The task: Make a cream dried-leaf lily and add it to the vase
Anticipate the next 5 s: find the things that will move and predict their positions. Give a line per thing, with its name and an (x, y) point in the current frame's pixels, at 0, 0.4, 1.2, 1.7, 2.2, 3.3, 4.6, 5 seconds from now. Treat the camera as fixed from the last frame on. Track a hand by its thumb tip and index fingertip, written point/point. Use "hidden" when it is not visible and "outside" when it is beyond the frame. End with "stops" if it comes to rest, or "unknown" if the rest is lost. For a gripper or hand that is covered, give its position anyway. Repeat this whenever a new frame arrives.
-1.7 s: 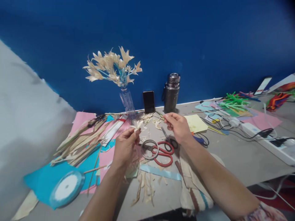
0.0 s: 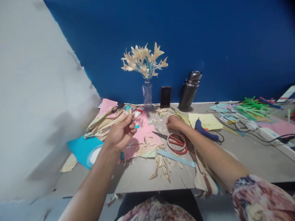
cream dried-leaf lily: (130, 114) (140, 114) (141, 120) (142, 120) (145, 120) (147, 121) (145, 122) (148, 123)
left hand: (134, 116)/(133, 116) (144, 118)/(143, 118) (144, 121)/(143, 122) (145, 121)/(146, 122) (148, 122)/(149, 124) (151, 123)/(150, 126) (149, 122)/(148, 125) (150, 126)/(150, 130)
right hand: (169, 127)/(167, 125) (169, 120)/(167, 122) (155, 132)/(158, 134) (153, 126)/(154, 128) (151, 126)/(153, 130) (150, 125)/(153, 130) (148, 130)/(149, 132) (151, 127)/(151, 130)

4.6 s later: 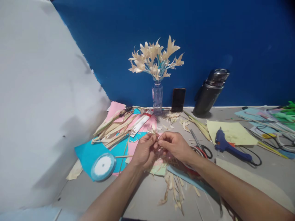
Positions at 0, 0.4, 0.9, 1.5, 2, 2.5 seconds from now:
cream dried-leaf lily: (154, 133) (158, 135) (162, 137) (160, 136) (161, 138) (162, 135)
left hand: (159, 135)/(158, 137) (160, 138)/(159, 144) (157, 142)/(165, 146) (157, 141)/(161, 143) (161, 140)/(161, 140) (159, 140)/(161, 144)
right hand: (157, 143)/(159, 145) (161, 140)/(161, 143) (166, 139)/(161, 140) (162, 138)/(162, 142) (163, 142)/(161, 144) (161, 142)/(161, 144)

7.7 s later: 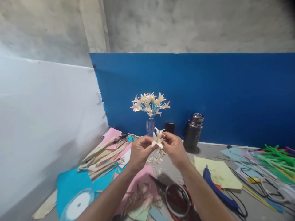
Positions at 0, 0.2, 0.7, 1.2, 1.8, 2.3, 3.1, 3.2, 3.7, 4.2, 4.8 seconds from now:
cream dried-leaf lily: (158, 139) (156, 141) (151, 147) (153, 144) (152, 140) (156, 140) (155, 140) (156, 140) (151, 136) (139, 150) (149, 143)
second cream dried-leaf lily: hidden hidden hidden (143, 143) (143, 140) (143, 137) (140, 140) (140, 140) (137, 136) (130, 143) (134, 139)
left hand: (160, 144)/(155, 146) (158, 146)/(153, 148) (153, 148)/(150, 147) (155, 151)/(152, 149) (152, 151)/(149, 152) (149, 151)/(146, 153) (152, 154)/(150, 152) (152, 154)/(148, 152) (147, 148)/(143, 148) (142, 158)/(140, 157) (147, 153)/(143, 152)
right hand: (156, 141)/(158, 142) (156, 144)/(155, 144) (155, 148)/(150, 147) (148, 147)/(150, 152) (148, 148)/(151, 149) (149, 147)/(151, 146) (149, 147)/(152, 149) (148, 148)/(152, 147) (147, 147)/(148, 148) (145, 161)/(148, 161) (145, 150)/(147, 150)

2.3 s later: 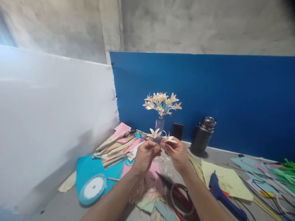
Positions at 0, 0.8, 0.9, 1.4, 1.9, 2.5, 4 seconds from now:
cream dried-leaf lily: (168, 139) (167, 138) (168, 138) (162, 134) (151, 145) (161, 140) (160, 139)
second cream dried-leaf lily: (155, 134) (152, 136) (152, 136) (149, 132) (142, 138) (146, 135) (149, 137)
left hand: (160, 147)/(157, 149) (163, 151)/(160, 149) (163, 150)/(159, 148) (157, 145)/(154, 144) (154, 153)/(151, 152) (158, 149)/(154, 148) (160, 149)/(157, 148)
right hand: (161, 144)/(162, 144) (161, 144)/(163, 146) (161, 145)/(163, 145) (158, 144)/(158, 145) (155, 156)/(158, 157) (157, 147)/(158, 147) (159, 144)/(159, 149)

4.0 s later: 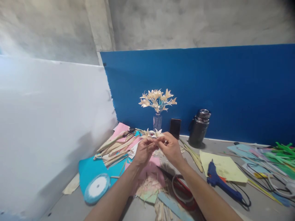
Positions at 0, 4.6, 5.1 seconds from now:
left hand: (158, 143)/(155, 143) (157, 162)/(157, 168) (158, 153)/(160, 153)

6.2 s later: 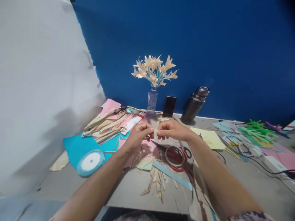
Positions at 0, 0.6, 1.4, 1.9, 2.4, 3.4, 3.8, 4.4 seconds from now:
left hand: (154, 129)/(153, 133) (158, 131)/(154, 134) (158, 133)/(154, 135) (159, 134)/(154, 136) (159, 133)/(155, 135) (157, 132)/(153, 134) (158, 134)/(153, 134) (159, 136)/(155, 134)
right hand: (156, 134)/(159, 138) (161, 129)/(162, 133) (157, 130)/(160, 132) (159, 128)/(160, 132) (160, 129)/(160, 131) (160, 129)/(159, 131) (179, 114)/(179, 119) (189, 149)/(189, 154)

